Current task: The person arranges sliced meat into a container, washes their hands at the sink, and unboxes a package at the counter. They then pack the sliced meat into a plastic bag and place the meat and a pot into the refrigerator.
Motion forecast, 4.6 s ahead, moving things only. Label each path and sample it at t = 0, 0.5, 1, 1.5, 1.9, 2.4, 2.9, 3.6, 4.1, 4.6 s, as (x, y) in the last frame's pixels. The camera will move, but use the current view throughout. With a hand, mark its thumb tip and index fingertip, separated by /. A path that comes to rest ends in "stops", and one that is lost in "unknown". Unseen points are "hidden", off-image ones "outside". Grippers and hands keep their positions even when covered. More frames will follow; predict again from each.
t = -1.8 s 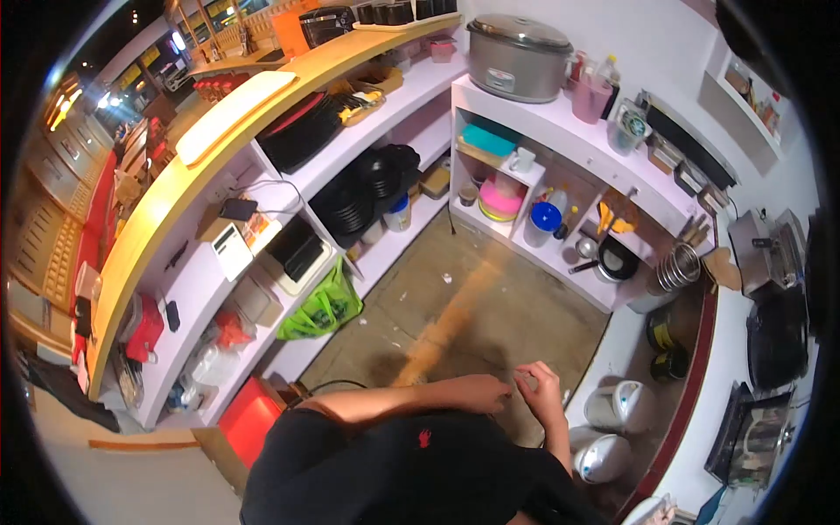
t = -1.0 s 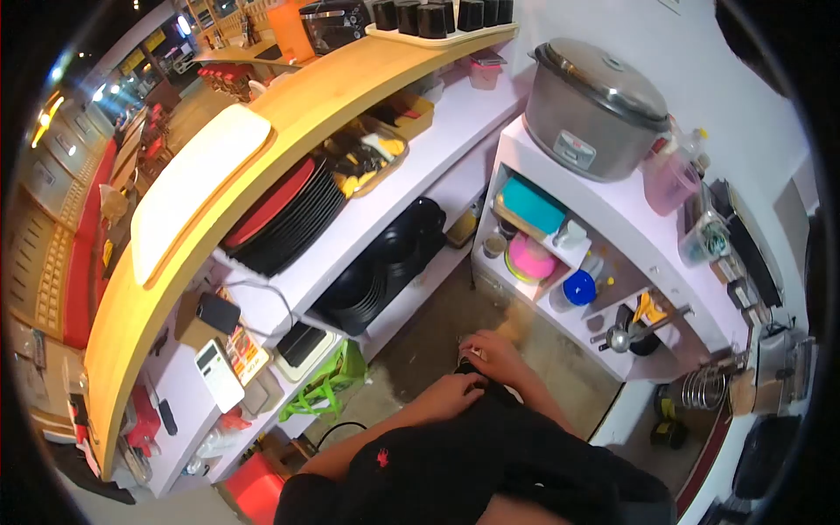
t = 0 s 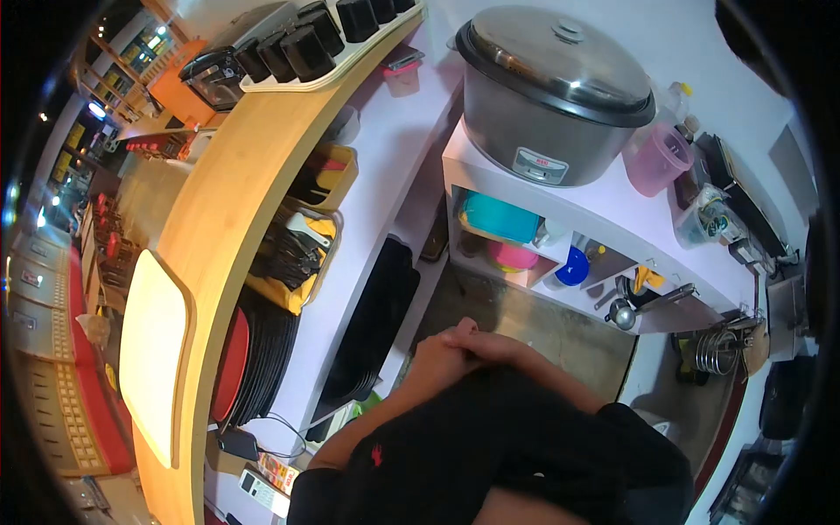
left hand: (483, 357)/(473, 334) (460, 348)/(451, 340) (423, 355)/(416, 352) (420, 358)/(413, 351) (460, 345)/(455, 334) (504, 347)/(511, 327) (560, 375)/(574, 361) (509, 397)/(518, 381) (487, 418)/(492, 402) (486, 480)/(479, 465)
right hand: (443, 338)/(433, 349) (436, 359)/(435, 357) (406, 369)/(406, 365) (397, 375)/(398, 370) (440, 356)/(441, 357) (470, 349)/(473, 350) (546, 366)/(545, 376) (491, 375)/(486, 376) (475, 402)/(472, 407) (462, 466)/(471, 464)

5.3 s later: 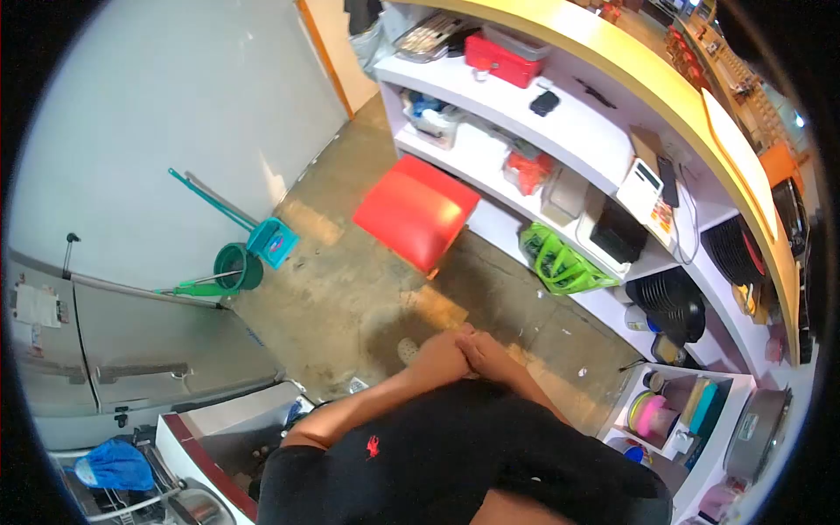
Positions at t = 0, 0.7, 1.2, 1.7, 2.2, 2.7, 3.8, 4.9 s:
blue plastic pack of bags: (423, 104) (423, 104) (423, 104) (414, 106) (404, 110) (393, 113) (373, 76) (377, 83)
left hand: (474, 355)/(471, 341) (295, 228)/(302, 205) (290, 179)/(303, 172) (279, 123)/(287, 122) (295, 115)/(304, 114) (364, 96)/(367, 93) (366, 56)/(407, 59) (386, 65)/(410, 68)
right hand: (457, 338)/(454, 346) (362, 168)/(357, 180) (405, 109)/(404, 107) (427, 93)/(433, 95) (435, 101)/(442, 102) (405, 114)/(409, 113) (398, 72)/(399, 77) (406, 68)/(405, 68)

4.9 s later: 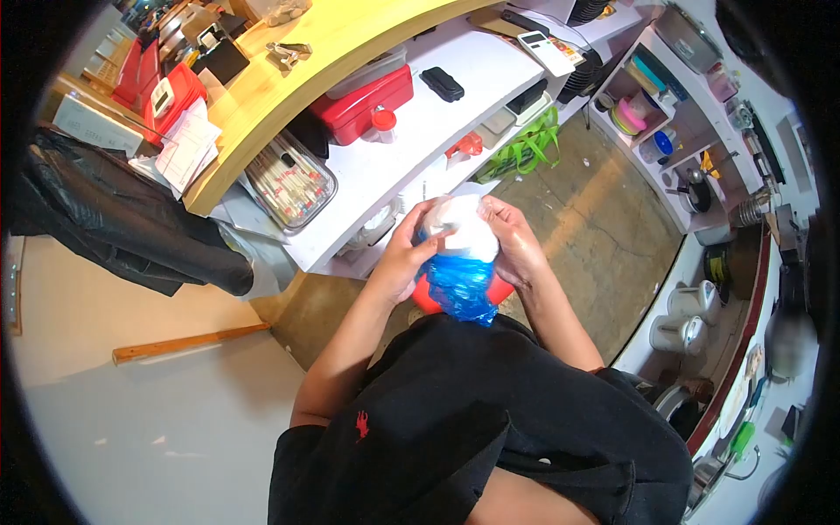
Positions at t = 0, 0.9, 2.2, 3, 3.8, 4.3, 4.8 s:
blue plastic pack of bags: (459, 262) (458, 270) (376, 229) (363, 219) hidden hidden hidden
clear plastic bag: hidden (477, 227) (500, 262) (611, 325) (698, 399) (741, 369) (759, 336)
left hand: (451, 236)/(445, 204) (470, 245)/(465, 197) (368, 242)/(369, 246) (343, 236)/(337, 242) (723, 354)/(720, 355) (761, 331)/(758, 329) (774, 310)/(772, 309)
right hand: (479, 207)/(468, 209) (515, 191)/(498, 201) (492, 282)/(505, 273) (641, 340)/(635, 319) (698, 423)/(695, 408) (732, 419)/(726, 399) (749, 377)/(747, 374)

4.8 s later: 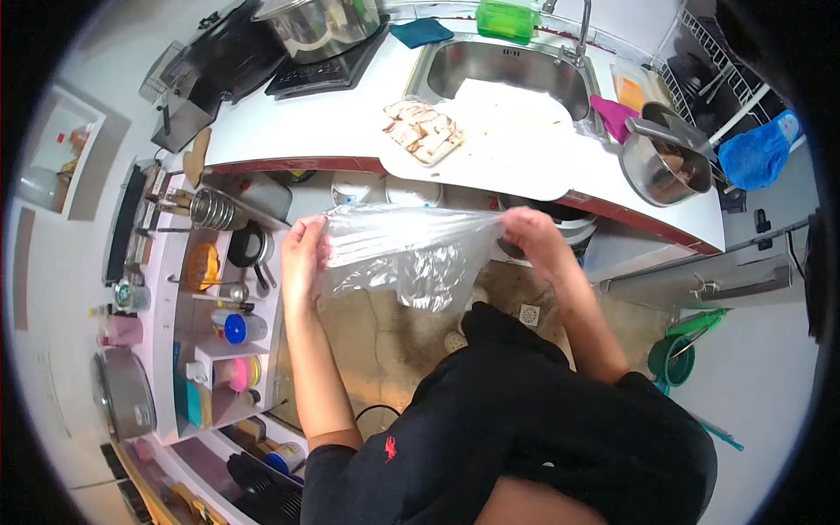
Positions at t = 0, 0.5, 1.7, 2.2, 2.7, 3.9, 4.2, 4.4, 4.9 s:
clear plastic bag: (413, 249) (419, 127) (514, 106) (465, 93) (536, 113) (495, 93) (500, 87) (491, 94) (489, 101)
clear container of sliced meat: (423, 131) (423, 131) (423, 131) (423, 131) (417, 135) (458, 120) (462, 114) (468, 111) (471, 138)
left hand: (318, 216)/(323, 220) (329, 114)/(334, 109) (485, 62)/(493, 55) (456, 67)/(465, 56) (371, 137)/(380, 131) (431, 135)/(432, 107) (431, 133)/(431, 105) (442, 131)/(433, 107) (442, 126)/(445, 135)
right hand: (507, 218)/(499, 222) (510, 104)/(500, 104) (565, 152)/(557, 141) (517, 106)/(501, 86) (568, 123)/(584, 110) (491, 154)/(493, 111) (505, 158)/(521, 113) (447, 146)/(457, 112) (470, 158)/(466, 125)

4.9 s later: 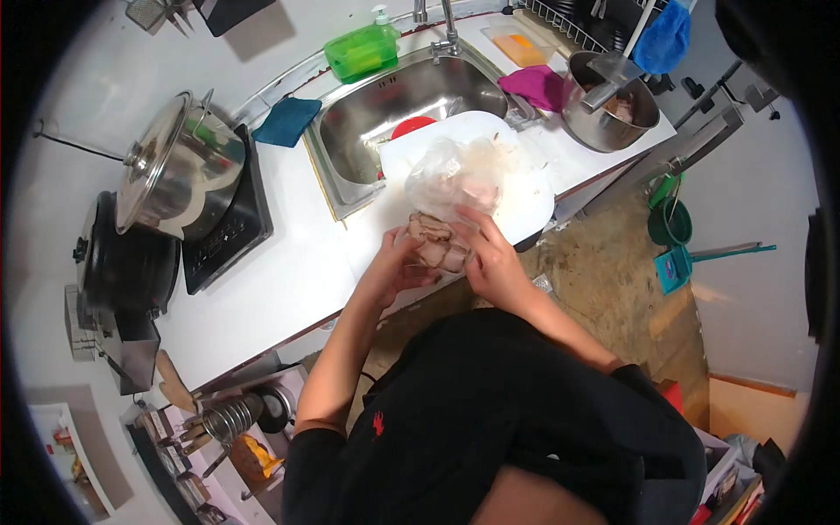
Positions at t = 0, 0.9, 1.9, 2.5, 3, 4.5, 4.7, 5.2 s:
clear plastic bag: (454, 181) (467, 194) (448, 189) (435, 188) (442, 190) (366, 168) (369, 182) (436, 215)
clear container of sliced meat: (449, 223) (457, 244) (435, 201) (427, 195) (440, 199) (363, 187) (358, 197) (417, 242)
left hand: (419, 236)/(416, 234) (410, 262)/(431, 255) (419, 234)/(434, 225) (426, 227)/(433, 211) (442, 239)/(448, 242) (384, 242)/(383, 216) (364, 253)/(366, 234) (391, 285)/(400, 262)
right hand: (478, 257)/(454, 227) (526, 164)/(521, 175) (486, 250)/(484, 250) (455, 271)/(456, 260) (477, 246)/(486, 238) (515, 214)/(513, 219) (498, 183)/(485, 198) (504, 144)/(503, 157)

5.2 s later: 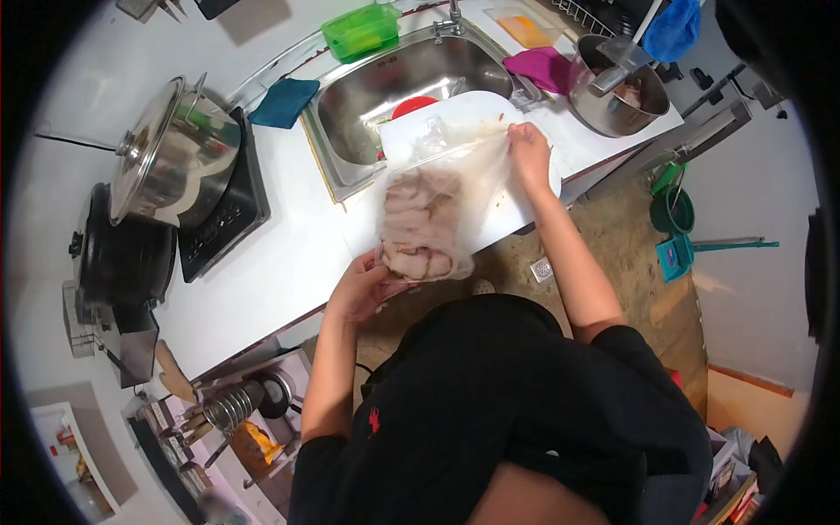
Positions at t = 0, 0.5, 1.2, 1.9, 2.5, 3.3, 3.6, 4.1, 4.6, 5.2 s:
clear plastic bag: (440, 197) (454, 158) (481, 165) (475, 155) (446, 141) (458, 187) (461, 183) (452, 182) (451, 186) (453, 177)
clear container of sliced meat: (420, 224) (417, 219) (454, 197) (463, 197) (447, 175) (446, 187) (446, 187) (444, 186) (446, 187) (446, 180)
left hand: (392, 269)/(402, 245) (384, 263)/(395, 233) (421, 227)/(430, 205) (423, 234)/(430, 214) (410, 216)/(414, 198) (404, 219)/(400, 205) (396, 205)/(395, 180) (394, 236)/(402, 232) (405, 241)/(397, 207) (407, 257)/(413, 240)
right hand: (510, 125)/(509, 138) (548, 94)/(569, 95) (512, 185)/(516, 159) (397, 201)/(399, 196) (488, 202)/(492, 188) (511, 254)/(518, 243) (432, 255)/(428, 198) (413, 227)/(412, 182) (432, 237)/(429, 188) (437, 218)/(436, 175)

